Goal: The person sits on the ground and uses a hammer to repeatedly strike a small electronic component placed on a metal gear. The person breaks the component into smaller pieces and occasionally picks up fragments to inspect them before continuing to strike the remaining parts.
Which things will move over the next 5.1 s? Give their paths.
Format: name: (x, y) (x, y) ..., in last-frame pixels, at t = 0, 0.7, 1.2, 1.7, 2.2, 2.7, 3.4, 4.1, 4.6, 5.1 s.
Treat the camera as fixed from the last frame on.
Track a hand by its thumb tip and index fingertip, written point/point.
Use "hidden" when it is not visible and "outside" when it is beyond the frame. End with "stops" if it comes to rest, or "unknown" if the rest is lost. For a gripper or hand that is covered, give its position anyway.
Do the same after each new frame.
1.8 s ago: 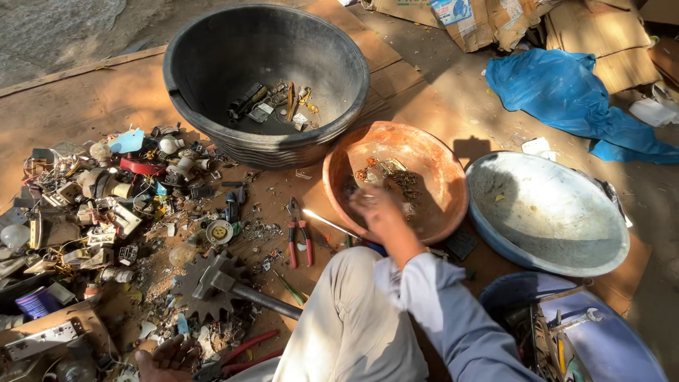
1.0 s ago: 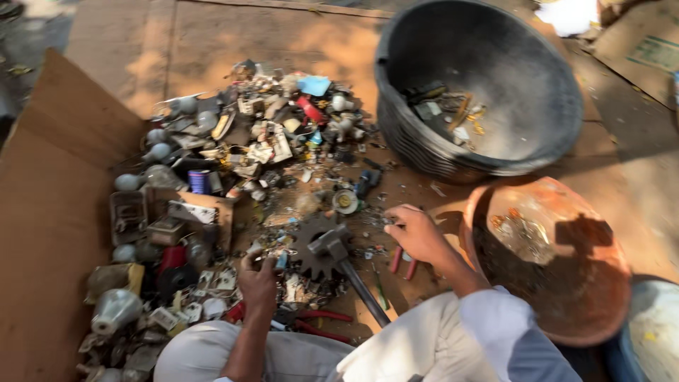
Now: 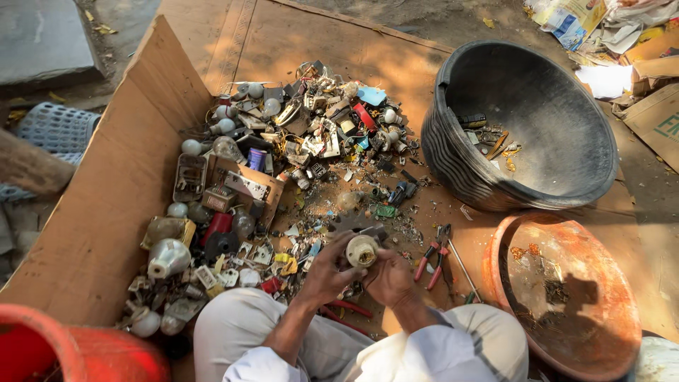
steel hammer: (376, 238) (376, 264) (380, 270) (362, 262) (369, 250) (364, 259) (389, 261) (402, 250) (385, 267) (385, 282)
round cream bulb socket: (362, 251) (326, 242) (337, 248) (333, 248) (334, 249) (333, 254) (342, 242) (342, 242) (348, 240) (351, 239)
left hand: (361, 269)/(351, 232) (332, 244)/(319, 232) (345, 260)/(331, 235) (346, 260)/(331, 235) (343, 261)/(330, 235) (344, 263)/(333, 238) (301, 235)/(306, 232) (285, 233)/(287, 227) (348, 249)/(335, 223) (337, 244)/(344, 228)
right hand: (382, 249)/(363, 239) (369, 282)/(384, 279) (371, 274)/(374, 282) (360, 266)/(372, 262) (359, 257)/(368, 262) (357, 262)/(369, 265) (371, 270)/(376, 268) (382, 264)/(382, 272) (389, 264)/(378, 282) (389, 278)/(379, 296)

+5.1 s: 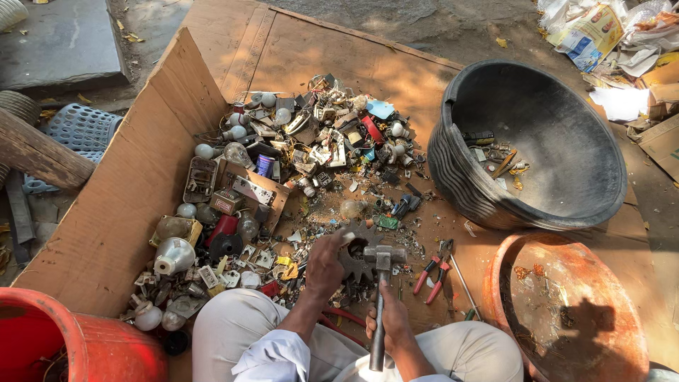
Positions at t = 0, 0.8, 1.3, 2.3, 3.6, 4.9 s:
steel hammer: (382, 284) (370, 268) (404, 265) (364, 265) (366, 263) (360, 287)
round cream bulb socket: (347, 239) (337, 260) (340, 252) (335, 251) (335, 251) (362, 299)
left hand: (336, 245)/(343, 230) (340, 269)/(324, 261) (322, 253)/(324, 251) (274, 244)/(286, 240) (279, 242)/(287, 237) (352, 298)/(361, 295)
right hand: (386, 281)/(375, 298) (364, 285)/(372, 289) (389, 278)/(389, 269) (366, 270)/(376, 265) (377, 264)/(378, 255) (377, 307)/(367, 298)

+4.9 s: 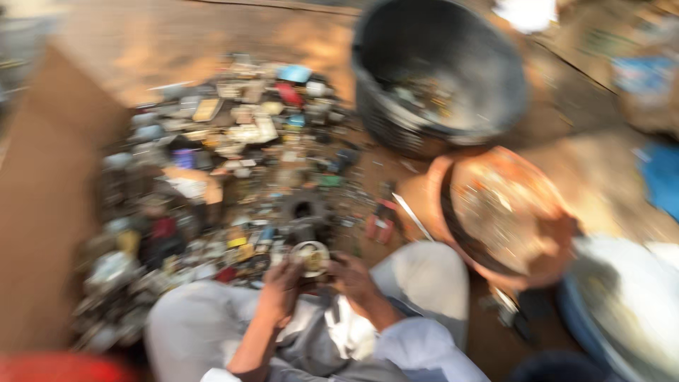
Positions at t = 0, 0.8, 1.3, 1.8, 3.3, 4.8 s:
round cream bulb socket: (310, 258) (553, 321) (553, 321) hidden hidden hidden
clear glass light bulb: (296, 181) (296, 181) (296, 181) (296, 181) (272, 232) (265, 235)
left hand: (299, 260)/(310, 255) (228, 238)/(238, 232) (243, 223)/(239, 221) (248, 220)/(241, 219) (276, 228)/(265, 228) (271, 227)/(266, 229)
right hand: (323, 260)/(315, 256) (616, 322)/(615, 322) (405, 225)/(403, 219) (307, 181)/(296, 170) (305, 239)/(315, 224) (302, 248)/(309, 233)

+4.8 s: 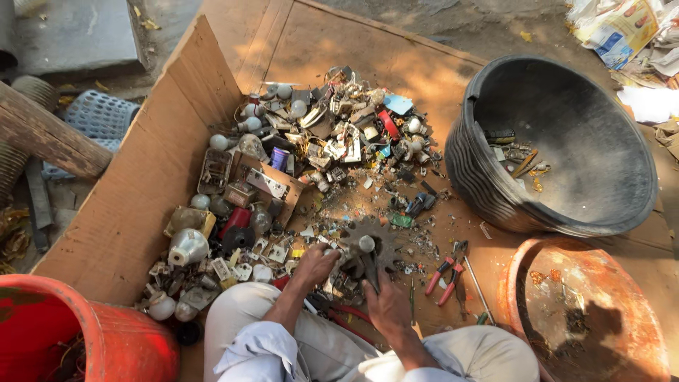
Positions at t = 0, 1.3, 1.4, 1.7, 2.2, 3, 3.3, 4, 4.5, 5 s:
steel hammer: (370, 271) (388, 269) (389, 268) (388, 267) (382, 265) (388, 267) (387, 265) (390, 273) (387, 272) (385, 270)
clear glass light bulb: (327, 253) (215, 192) stops
small metal bulb cap: (344, 254) (347, 240) (347, 237) (350, 240) (356, 246) (357, 245) (356, 245) (336, 242) (310, 235) hidden
left hand: (339, 250)/(330, 247) (352, 251)/(349, 242) (349, 248)/(350, 237) (352, 254)/(354, 230) (357, 255)/(350, 222) (354, 254)/(351, 244) (351, 254)/(350, 245) (338, 244)/(335, 230) (319, 245)/(315, 232) (316, 252)/(299, 240)
right hand: (366, 283)/(375, 269) (381, 272)/(381, 278) (380, 272)/(380, 278) (380, 273)/(380, 277) (376, 274)/(383, 262) (380, 276)/(385, 267) (377, 275)/(383, 267) (385, 271)/(384, 278) (384, 277)/(383, 283) (382, 272)/(381, 277)

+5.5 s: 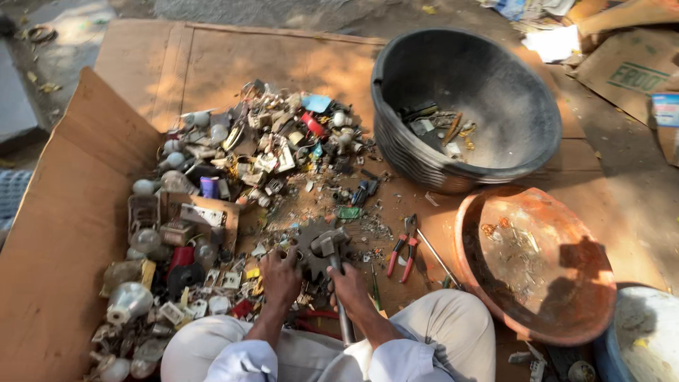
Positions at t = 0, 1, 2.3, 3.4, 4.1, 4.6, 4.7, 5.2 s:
steel hammer: (336, 267) (334, 273) (333, 271) (333, 273) (318, 265) (327, 264) (329, 266) (338, 266)
dark flat scrap piece: hidden hidden (280, 234) (427, 147) hidden hidden hidden hidden
small dark electronic component: hidden hidden hidden (294, 212) (293, 252) (297, 254) (297, 257) (297, 265)
left hand: (301, 263)/(295, 245) (287, 214)/(287, 217) (298, 240)/(289, 228) (297, 216)/(298, 210) (299, 267)/(291, 248) stops
right hand: (329, 274)/(330, 279) (327, 279)/(328, 284) (325, 274)/(327, 278) (323, 278)/(327, 282) (316, 278)/(324, 260) (323, 276)/(329, 258) stops

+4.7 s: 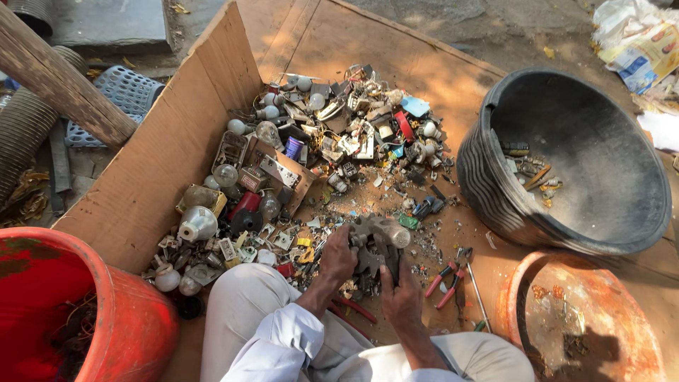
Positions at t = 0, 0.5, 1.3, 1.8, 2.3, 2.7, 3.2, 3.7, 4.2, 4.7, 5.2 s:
steel hammer: (390, 261) (401, 264) (403, 266) (391, 275) (383, 271) (386, 269) (385, 269) (389, 268) (397, 285) (390, 274) (383, 266)
small dark electronic component: (355, 240) (354, 247) (361, 248) (364, 250) (360, 247) (360, 250) (358, 248) (326, 235) (358, 251) (354, 248) (354, 247)
left hand: (354, 250)/(352, 232) (355, 252)/(354, 233) (359, 256)/(363, 250) (357, 254)/(360, 253) (355, 252)/(357, 253) (353, 257)/(356, 250) (355, 250)/(356, 246) (335, 234)/(332, 232) (356, 251)/(359, 243) (357, 254)/(356, 252) (356, 252)/(358, 249)
right hand: (382, 270)/(393, 254) (393, 266)/(398, 254) (397, 268)/(393, 273) (382, 288)/(387, 278) (380, 281)/(389, 269) (379, 279)/(390, 266) (379, 283)/(388, 270) (385, 279)/(394, 264) (391, 286)/(391, 291) (384, 286)/(392, 273) (380, 281)/(386, 273)

